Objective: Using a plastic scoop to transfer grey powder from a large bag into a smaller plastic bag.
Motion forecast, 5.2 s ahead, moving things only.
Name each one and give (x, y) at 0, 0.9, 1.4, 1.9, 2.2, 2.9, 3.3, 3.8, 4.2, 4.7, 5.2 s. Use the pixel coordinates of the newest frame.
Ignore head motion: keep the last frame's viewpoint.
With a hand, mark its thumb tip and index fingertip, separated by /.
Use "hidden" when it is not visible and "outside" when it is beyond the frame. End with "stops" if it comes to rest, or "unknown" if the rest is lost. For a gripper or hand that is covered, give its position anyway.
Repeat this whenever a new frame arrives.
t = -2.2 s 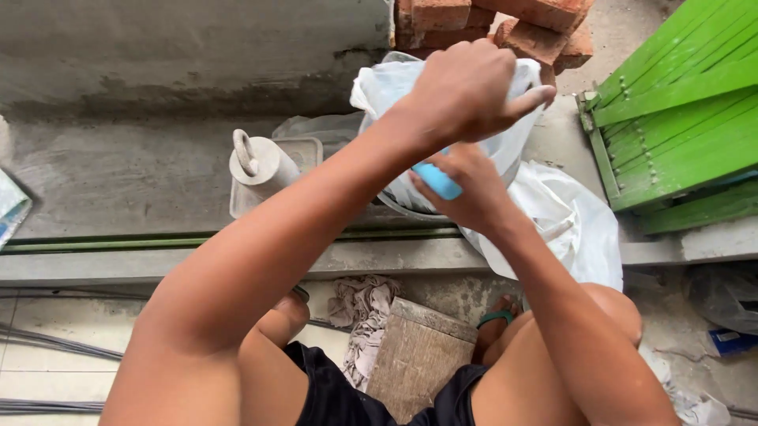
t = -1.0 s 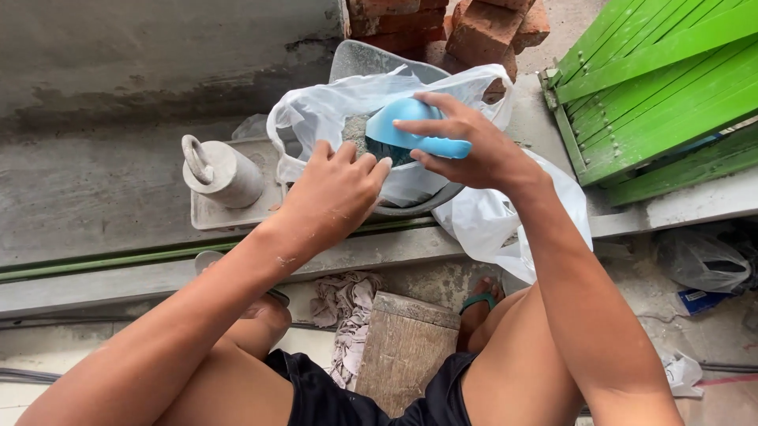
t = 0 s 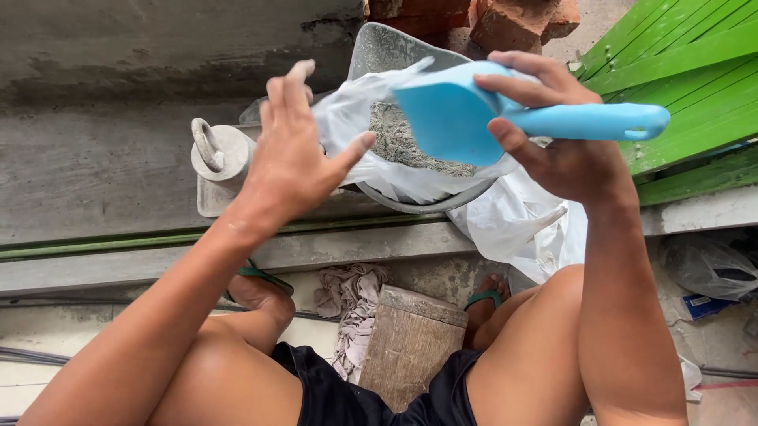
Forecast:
blue plastic scoop: (486, 116) (429, 122) (489, 126) (475, 112) (438, 137) (429, 130) (547, 76) outside (620, 317) (541, 253) (520, 281)
translucent plastic bag of grey powder: (397, 140) (414, 134) (411, 137) (410, 138) (416, 123) (405, 122) (415, 125) (402, 115) stops
opaque white plastic bag of grey powder: (521, 225) (521, 225) (521, 225) (521, 225) (521, 225) (521, 225) (521, 225) (521, 225) (521, 225) (557, 205) (593, 197)
left hand: (373, 140)/(325, 78) (330, 73)/(342, 58) (321, 72)/(326, 63) (382, 96)/(356, 74) (365, 41)/(355, 41) (335, 53)/(324, 67) (374, 29)/(342, 22) (554, 281)/(545, 231) (691, 271)/(698, 256) (527, 279)/(522, 265) (652, 214)/(666, 211)
right hand: (490, 124)/(477, 85) (443, 152)/(420, 125) (485, 154)/(470, 124) (481, 149)/(470, 111) (443, 164)/(421, 144) (441, 159)/(420, 138) (615, 79)/(621, 35) outside (610, 313)/(641, 299) (503, 286)/(529, 260) (519, 276)/(531, 255)

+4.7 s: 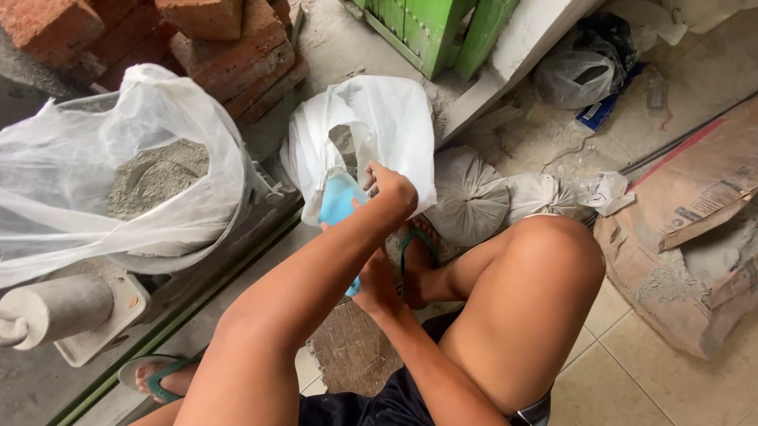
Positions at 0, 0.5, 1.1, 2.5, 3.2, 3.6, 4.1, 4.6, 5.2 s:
blue plastic scoop: (340, 211) (352, 241) (402, 141) (367, 147) (367, 145) (379, 170) (387, 153) (387, 149) (379, 151)
opaque white plastic bag of grey powder: (361, 142) (343, 132) (352, 140) (296, 147) (300, 148) (297, 161) (301, 169) (309, 171) (295, 177)
left hand: (391, 219)/(384, 208) (439, 94)/(448, 83) (343, 173)/(320, 157) (278, 186)/(264, 152) (291, 180)/(272, 149) (288, 187)/(267, 154) (283, 190)/(263, 158) (290, 192)/(269, 161) (284, 198)/(257, 162)
right hand: (329, 261)/(328, 227) (354, 235)/(342, 214) (394, 143)/(398, 121) (372, 148)/(374, 130) (385, 145)/(397, 134) (406, 184)/(418, 170) (410, 166)/(422, 153) (417, 167)/(427, 153) (421, 174)/(427, 154)

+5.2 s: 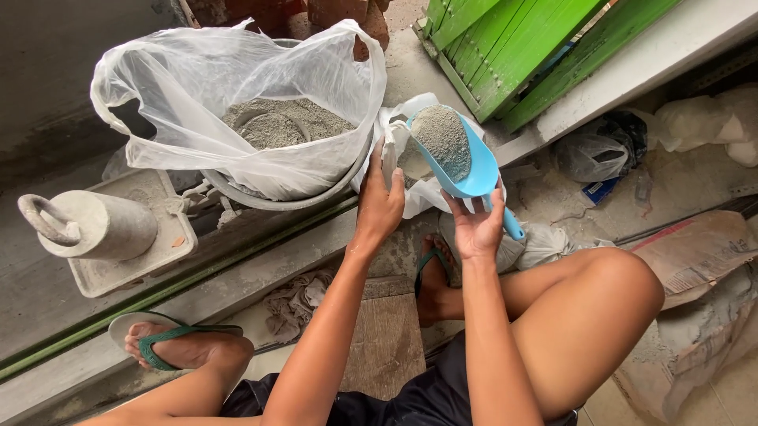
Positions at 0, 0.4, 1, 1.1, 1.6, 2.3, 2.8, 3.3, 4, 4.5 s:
blue plastic scoop: (462, 162) (512, 107) (375, 88) (354, 95) (313, 95) (308, 71) (303, 81) (313, 116) (327, 111) (341, 76)
translucent plastic bag of grey powder: (261, 116) (261, 116) (252, 138) (251, 144) (260, 149) (256, 130) (262, 126) (268, 120) (274, 111) (285, 131)
opaque white plastic bag of grey powder: (426, 154) (440, 175) (396, 180) stops
left hand: (400, 172)/(382, 136) (429, 199)/(418, 162) (198, 101)/(127, 72) (191, 115)/(151, 102) (186, 53)/(123, 48) (159, 79)/(160, 78) (209, 21)/(189, 8) (302, 65)/(345, 39) (357, 10)/outside (243, 187)/(233, 142)
right hand: (500, 189)/(501, 176) (584, 144)/(572, 122) (467, 61)/(426, 38) (433, 74)/(401, 52) (356, 76)/(338, 56) (355, 56)/(345, 33) (341, 69)/(333, 45) (334, 105)/(332, 77) (345, 98)/(340, 70) (382, 66)/(376, 44)

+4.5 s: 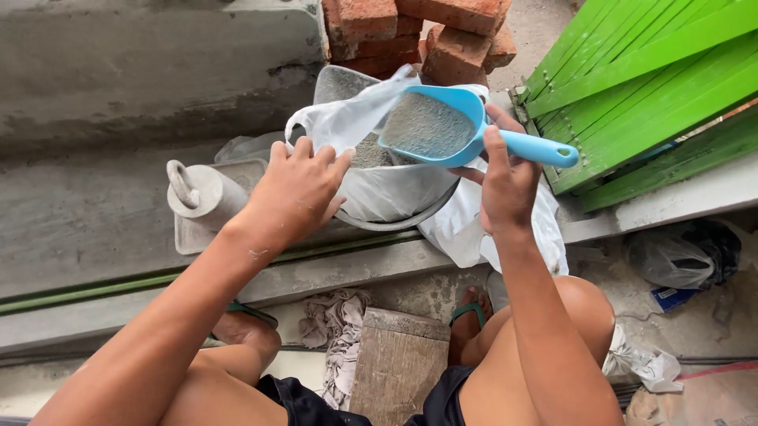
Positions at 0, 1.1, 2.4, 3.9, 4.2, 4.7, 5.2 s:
blue plastic scoop: (452, 128) (436, 132) (408, 193) (388, 151) (410, 126) (394, 142) (392, 145)
translucent plastic bag of grey powder: (385, 160) (372, 161) (385, 146) (367, 160) stops
left hand: (338, 197)/(343, 159) (290, 118)/(306, 131) (442, 112)/(467, 111) (293, 129)/(305, 148) (294, 130)/(309, 144) (291, 132)/(310, 136) (295, 137)/(311, 135)
right hand: (492, 129)/(491, 109) (475, 129)/(469, 107) (398, 213)/(386, 183) (399, 164)/(379, 141) (411, 152)/(392, 128) (401, 166)/(382, 140) (400, 163)/(383, 136)

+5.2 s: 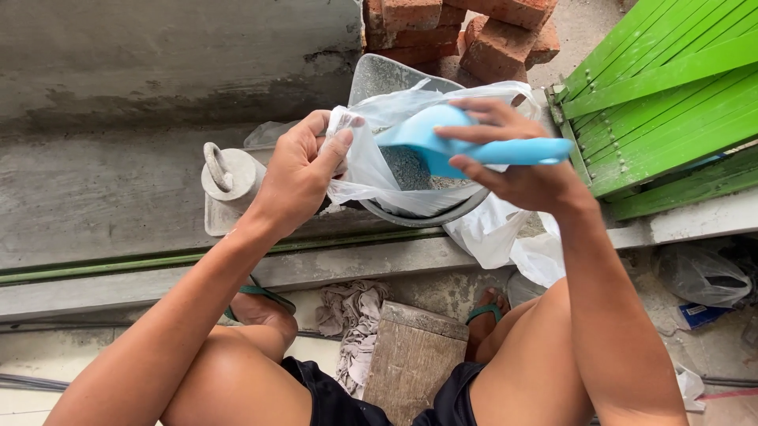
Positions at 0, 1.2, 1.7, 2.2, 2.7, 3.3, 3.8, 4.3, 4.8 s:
blue plastic scoop: (444, 142) (440, 140) (451, 143) (450, 148) (418, 159) (441, 152) (437, 160) (434, 162) (445, 188)
translucent plastic bag of grey powder: (412, 156) (413, 157) (412, 156) (418, 159) (419, 150) (422, 151) (421, 152) (429, 149) (419, 140)
left hand: (349, 129)/(364, 128) (350, 133)/(364, 125) (350, 133)/(361, 129) (350, 135)/(361, 130) (345, 136)/(354, 126) (346, 132)/(354, 121) (344, 134)/(344, 114) (477, 78)/(495, 46) (520, 97)/(516, 110)
right hand: (450, 161)/(436, 132) (443, 156)/(434, 125) (458, 147)/(446, 119) (451, 166)/(439, 136) (422, 180)/(397, 160) (445, 172)/(426, 153) (440, 180)/(420, 156) (433, 185)/(414, 164) (425, 190)/(425, 166)

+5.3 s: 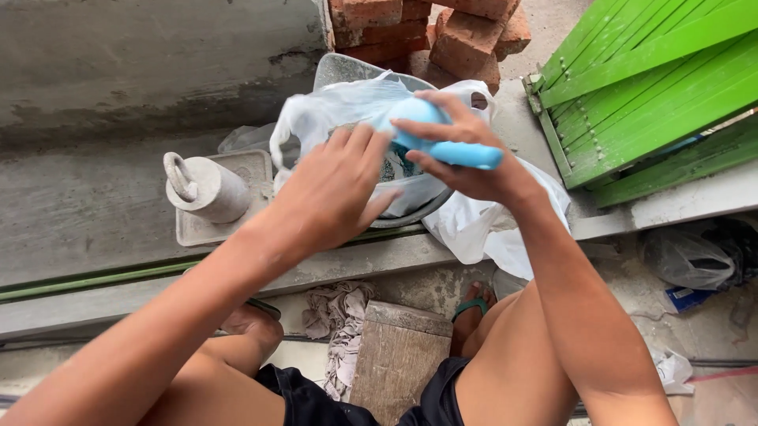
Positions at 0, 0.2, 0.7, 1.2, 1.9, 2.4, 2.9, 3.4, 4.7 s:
blue plastic scoop: (424, 133) (426, 136) (423, 133) (407, 112) (604, 127) (576, 269) (518, 199) (505, 191) (519, 216)
translucent plastic bag of grey powder: (373, 142) (361, 158) (347, 163) (351, 154) (378, 148) stops
opaque white plastic bag of grey powder: (491, 225) (491, 225) (491, 225) (491, 225) (491, 225) (491, 225) (642, 243) (651, 187) (607, 232)
left hand: (395, 191)/(389, 138) (343, 208)/(352, 189) (324, 180)/(293, 134) (293, 154)/(295, 175) (373, 191)/(361, 156) (520, 213)/(543, 178) (489, 195)/(503, 187) (493, 186)/(512, 166) (500, 188)/(513, 162)
right hand: (413, 159)/(396, 128) (422, 166)/(400, 137) (430, 154)/(411, 119) (404, 143)/(384, 117) (703, 164)/(668, 110) (597, 268)/(620, 250) (501, 208)/(512, 186) (495, 187)/(512, 173) (547, 235)/(550, 232)

